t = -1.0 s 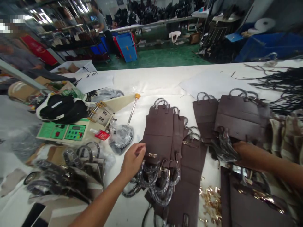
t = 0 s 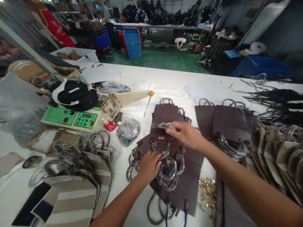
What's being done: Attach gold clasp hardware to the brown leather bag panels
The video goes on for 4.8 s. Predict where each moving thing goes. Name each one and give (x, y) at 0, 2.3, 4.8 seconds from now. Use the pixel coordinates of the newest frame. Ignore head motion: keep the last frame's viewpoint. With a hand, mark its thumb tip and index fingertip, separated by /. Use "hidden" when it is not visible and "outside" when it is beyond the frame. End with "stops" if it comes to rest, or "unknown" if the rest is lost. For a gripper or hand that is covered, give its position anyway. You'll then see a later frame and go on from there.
bunch of brown bag panels with wrapped handles: (167, 123) (191, 117) hidden
left hand: (159, 162)/(161, 156) (164, 192)/(169, 192) (145, 182)/(141, 177)
right hand: (168, 132)/(169, 133) (198, 135)/(206, 136) unknown

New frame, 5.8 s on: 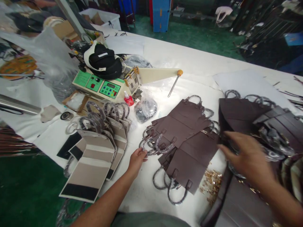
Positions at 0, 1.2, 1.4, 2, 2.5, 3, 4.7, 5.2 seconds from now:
bunch of brown bag panels with beige backing: (178, 124) (175, 121) (177, 116) (182, 114) (178, 120) (186, 119) outside outside
small stack of brown bag panels: (192, 160) (192, 160) (192, 160) (192, 160) (192, 160) (192, 160) (189, 157) (204, 158)
left hand: (148, 150)/(146, 150) (150, 131)/(151, 131) (149, 137)/(148, 137) (147, 138)/(144, 132) (157, 132)/(155, 134) (155, 152)/(154, 149) (174, 187)/(169, 185) (211, 195)/(212, 188)
right hand: (218, 147)/(219, 135) (150, 141)/(151, 139) (162, 126)/(165, 130) (167, 125)/(171, 128) (158, 145)/(163, 143) (169, 132)/(172, 130) unknown

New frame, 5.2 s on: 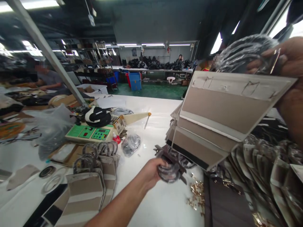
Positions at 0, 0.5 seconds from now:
bunch of brown bag panels with beige backing: (197, 104) (217, 87)
small stack of brown bag panels: (173, 161) (170, 131)
left hand: (165, 167)/(166, 164) (167, 154)/(166, 149)

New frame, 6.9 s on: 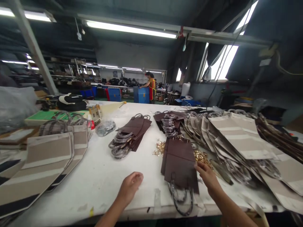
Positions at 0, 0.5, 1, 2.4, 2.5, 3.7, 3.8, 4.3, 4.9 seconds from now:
brown bag panel with gold clasp straps: (180, 163) (182, 163) (172, 169) (152, 201) (153, 202) (152, 209) (153, 210) (155, 209) (157, 211)
left hand: (143, 176)/(143, 177) (176, 154)/(175, 152) (162, 133)/(172, 140) (142, 172)/(142, 173) (142, 172)/(141, 172) (140, 181)/(136, 178) (139, 181)/(135, 179) (146, 185)/(141, 179) (146, 187)/(139, 180)
right hand: (194, 164)/(195, 162) (190, 149)/(186, 152) (206, 174)/(191, 167) (163, 181)/(161, 176) (163, 180)/(161, 176) (172, 175)/(171, 175) (169, 176)/(169, 174) (166, 180)/(165, 177) (168, 182)/(166, 174)

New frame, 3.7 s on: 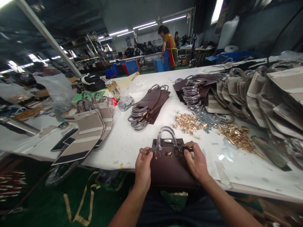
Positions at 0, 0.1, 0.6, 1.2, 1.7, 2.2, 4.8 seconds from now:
left hand: (151, 152)/(149, 149) (150, 152)/(149, 149) (157, 156)/(153, 150) (157, 158)/(152, 150) (155, 158)/(152, 151) (152, 158)/(150, 150) unknown
right hand: (187, 150)/(186, 149) (184, 150)/(184, 148) (179, 154)/(180, 150) (181, 156)/(182, 147) (180, 156)/(181, 148) (178, 157)/(183, 146) (67, 102)/(72, 98)

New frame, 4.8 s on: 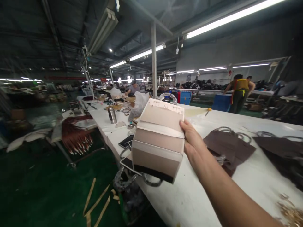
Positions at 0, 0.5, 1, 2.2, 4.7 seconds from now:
bag panel with beige backing and black strip: (159, 140) (152, 159) (157, 146) stops
right hand: (177, 121)/(175, 117) (163, 153)/(164, 147) outside outside outside

